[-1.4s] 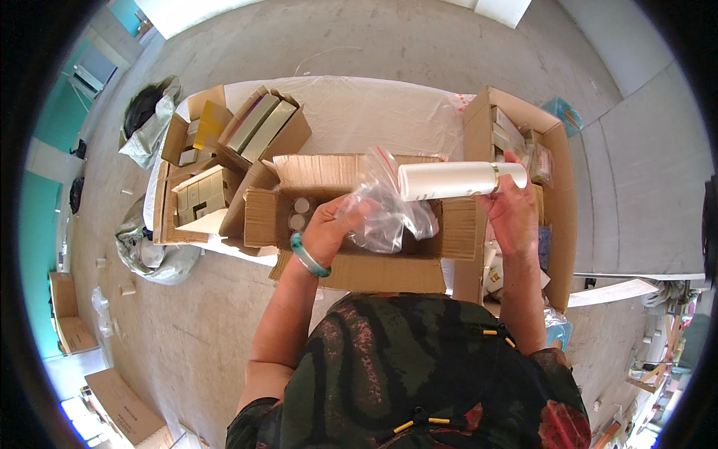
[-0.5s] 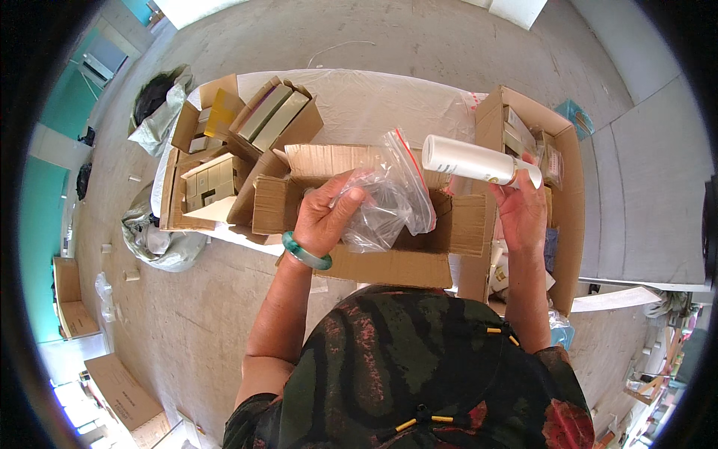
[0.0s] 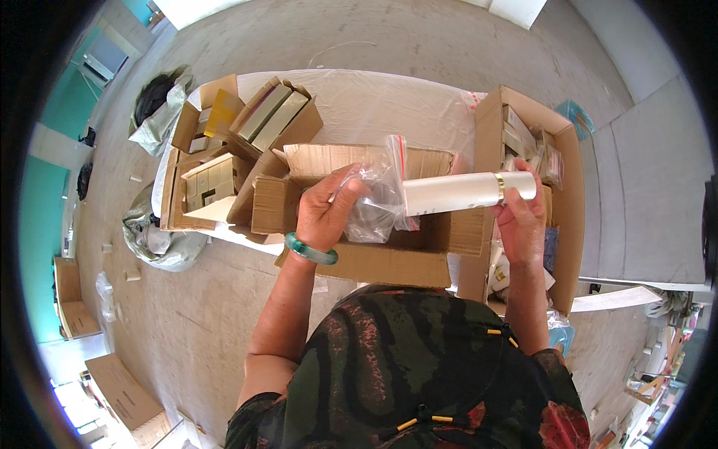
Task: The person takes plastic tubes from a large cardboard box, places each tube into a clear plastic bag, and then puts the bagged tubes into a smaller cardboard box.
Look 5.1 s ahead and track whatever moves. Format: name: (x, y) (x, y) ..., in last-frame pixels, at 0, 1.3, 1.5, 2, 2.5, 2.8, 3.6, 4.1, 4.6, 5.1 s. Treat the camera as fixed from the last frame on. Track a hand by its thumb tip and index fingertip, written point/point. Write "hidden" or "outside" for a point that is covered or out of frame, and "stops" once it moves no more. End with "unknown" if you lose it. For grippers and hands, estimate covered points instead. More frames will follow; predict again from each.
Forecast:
white plastic tube with gold band: (469, 191) (470, 176) (470, 176) (454, 167) (428, 185) (415, 178) (431, 184) (414, 194) stops
clear zip bag with red strip: (379, 193) (388, 200) (392, 190) (404, 196) (411, 175) (415, 163) (428, 163) (413, 174) stops
left hand: (356, 184)/(364, 168) (386, 177)/(393, 163) (388, 168)/(393, 154) (417, 163)/(409, 166) (416, 137)/(419, 154) (397, 130)/(406, 146) (377, 188)/(372, 154) (343, 171)/(348, 163) (332, 168)/(336, 162) (373, 199)/(375, 183)
right hand: (513, 187)/(519, 162) (511, 179)/(526, 147) (511, 179)/(528, 146) (479, 167)/(493, 125) (436, 187)/(446, 147) (443, 202)/(447, 185) (473, 165)/(474, 152) (466, 174)/(460, 168) (467, 178)/(458, 178) (470, 173)/(460, 170)

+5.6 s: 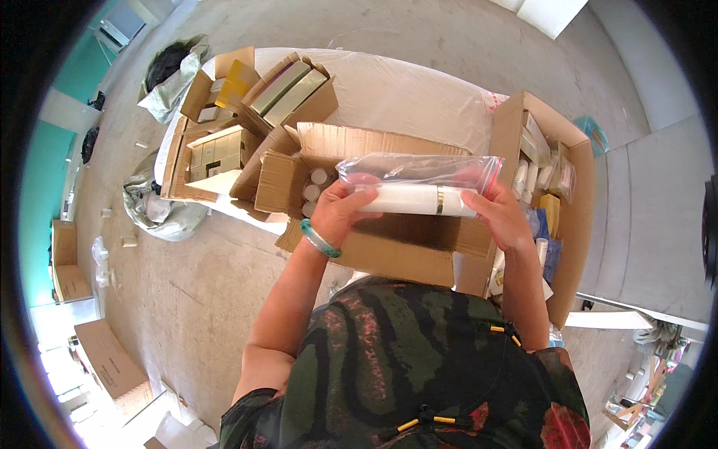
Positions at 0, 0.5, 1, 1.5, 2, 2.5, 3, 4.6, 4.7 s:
white plastic tube with gold band: (415, 200) (403, 202) (408, 201) (377, 196) (367, 195) (354, 169) (342, 184) (353, 190) (353, 191)
clear zip bag with red strip: (417, 182) (405, 191) (409, 195) (378, 189) (367, 189) (356, 165) (342, 184) (353, 190) (353, 191)
left hand: (368, 189)/(372, 180) (350, 183)/(360, 180) (363, 203)/(367, 183) (327, 201)/(332, 179) (312, 190)/(318, 174) (257, 167)/(263, 158) (257, 189)/(262, 180) (343, 180)/(343, 176) (343, 179)/(344, 175)
right hand: (467, 191)/(459, 182) (457, 200)/(446, 192) (460, 202)/(453, 190) (431, 194)/(432, 182) (417, 205)/(423, 180) (385, 180)/(391, 146) (348, 181)/(346, 176) (356, 200)/(360, 189) (356, 204)/(362, 192)

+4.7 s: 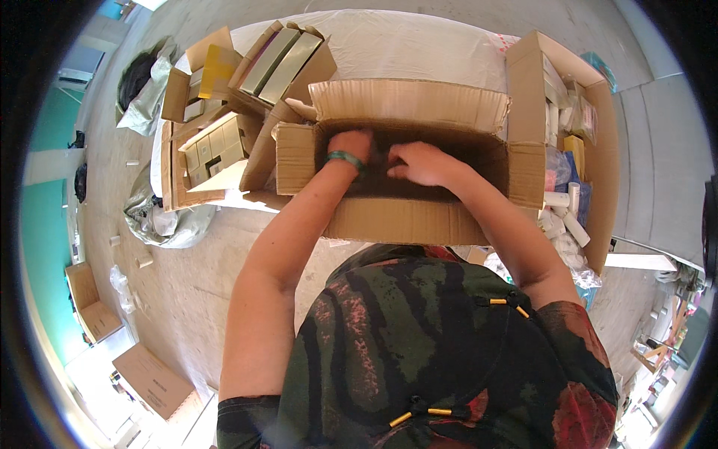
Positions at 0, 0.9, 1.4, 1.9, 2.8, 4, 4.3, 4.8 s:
left hand: (365, 144)/(364, 139) (373, 158)/(372, 154) (365, 152)/(364, 147) (348, 149)/(354, 143) (340, 156)/(347, 147) (343, 148)/(344, 143) stops
right hand: (389, 170)/(391, 156) (404, 229)/(401, 198) (394, 225)/(399, 200) (419, 215)/(418, 192) (561, 178)/(562, 171) (572, 193)/(579, 188) (534, 200)/(532, 193) (542, 201)/(545, 181)

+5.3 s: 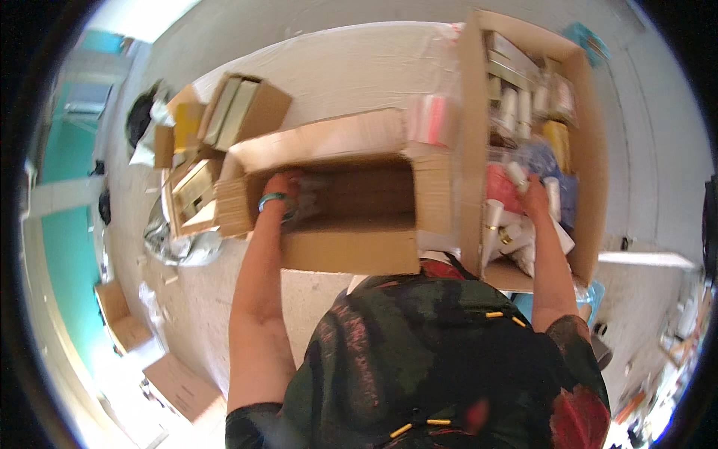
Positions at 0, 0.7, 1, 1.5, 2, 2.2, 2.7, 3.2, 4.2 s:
white plastic tube with gold band: (309, 184) (306, 192) (311, 187) (298, 188) (333, 206) stops
clear zip bag with red strip: (309, 184) (308, 191) (312, 186) (300, 187) (338, 204) stops
white plastic tube with gold band: (521, 181) (544, 164) (543, 179) (482, 206) (335, 212) (318, 215) (226, 225) (223, 261) (204, 249)
clear zip bag with red strip: (532, 157) (512, 153) (508, 153) (459, 157) (394, 167) (388, 175) (326, 185) (331, 187) (301, 218)
left hand: (295, 182)/(300, 174) (310, 180)/(313, 176) (314, 183)/(316, 172) (305, 185)/(309, 173) (313, 193)/(310, 176) (301, 187)/(313, 169) (315, 176)/(328, 179) (318, 186)/(316, 195) (311, 170)/(314, 178)
right hand: (516, 189)/(527, 178) (546, 161)/(566, 149) (548, 170)/(574, 158) (543, 190)/(586, 135) (459, 182)/(484, 125) (445, 186)/(464, 130) (350, 179)/(374, 117) (396, 205)/(416, 114) (323, 221)/(325, 157)

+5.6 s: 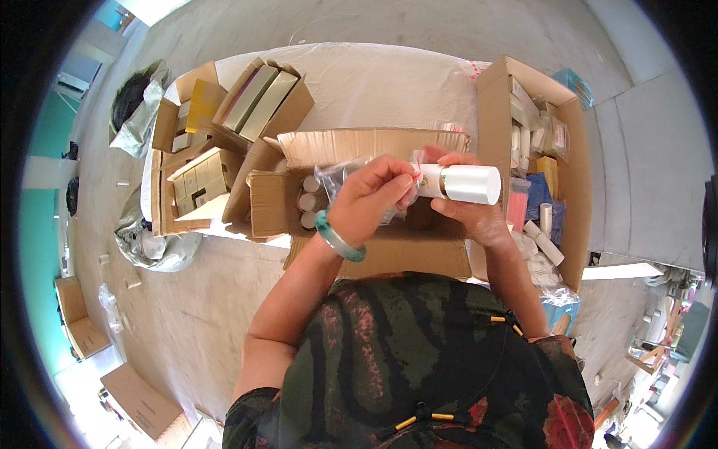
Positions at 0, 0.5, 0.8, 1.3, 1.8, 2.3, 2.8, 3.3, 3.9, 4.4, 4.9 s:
white plastic tube with gold band: (438, 182) (403, 188) (405, 184) (379, 196) (352, 220) (378, 203) (383, 205) (387, 212) (362, 204) stops
clear zip bag with red strip: (365, 185) (360, 192) (366, 180) (361, 186) (346, 206) (370, 179) (370, 180) (381, 185) (359, 178) (364, 174) (363, 174)
left hand: (405, 179)/(414, 177) (358, 178)/(366, 166) (355, 200)/(346, 170) (345, 183)/(347, 176) (343, 177)/(348, 176) (337, 199)/(348, 184) (311, 188)/(336, 193) (322, 182)/(345, 180) (319, 195)/(330, 190) (316, 191)/(331, 186) (305, 173)/(318, 166)
right hand: (431, 205)/(443, 164) (399, 209)/(413, 168) (401, 200)/(426, 164) (414, 193)/(421, 171) (378, 221)/(386, 173) (402, 194)/(421, 160) (419, 186)/(429, 162) (434, 181)/(433, 182) (405, 190)/(410, 183) (414, 172)/(419, 165) (418, 179)/(415, 181)

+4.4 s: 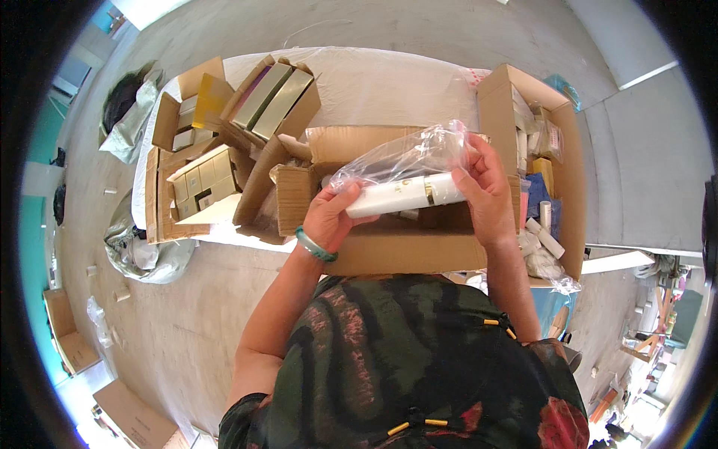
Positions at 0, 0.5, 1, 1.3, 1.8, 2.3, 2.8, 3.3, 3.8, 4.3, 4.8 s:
white plastic tube with gold band: (399, 212) (399, 212) (399, 212) (399, 212) (399, 212) (399, 212) (383, 205) (381, 207) (378, 201) (392, 214) (385, 221)
clear zip bag with red strip: (399, 212) (399, 212) (399, 212) (399, 212) (399, 212) (399, 212) (384, 205) (382, 208) (379, 202) (392, 215) (386, 222)
white plastic tube with gold band: (406, 194) (399, 193) (395, 197) (392, 198) (400, 179) (385, 148) (323, 167) (268, 199) (296, 176) (371, 188) (360, 216)
clear zip bag with red strip: (404, 168) (401, 169) (396, 191) (392, 200) (400, 171) (383, 150) (321, 166) (263, 200) (292, 176) (371, 188) (360, 216)
left hand: (350, 186)/(363, 182) (342, 166)/(353, 160) (346, 191)/(350, 179) (331, 188)/(337, 183) (346, 194)/(345, 177) (386, 166)/(374, 121) (324, 173)/(294, 136) (255, 212)/(200, 190) (290, 187)/(251, 152) (372, 199)/(376, 168) (354, 215)/(360, 202)
right hand: (456, 166)/(460, 160) (453, 175)/(449, 177) (446, 193)/(438, 185) (448, 208)/(443, 193) (443, 168)/(444, 153) (376, 155)/(387, 129) (414, 215)/(409, 207) (402, 223)/(398, 200) (394, 197)/(396, 201) (389, 209)/(390, 213) (368, 218)/(377, 225)

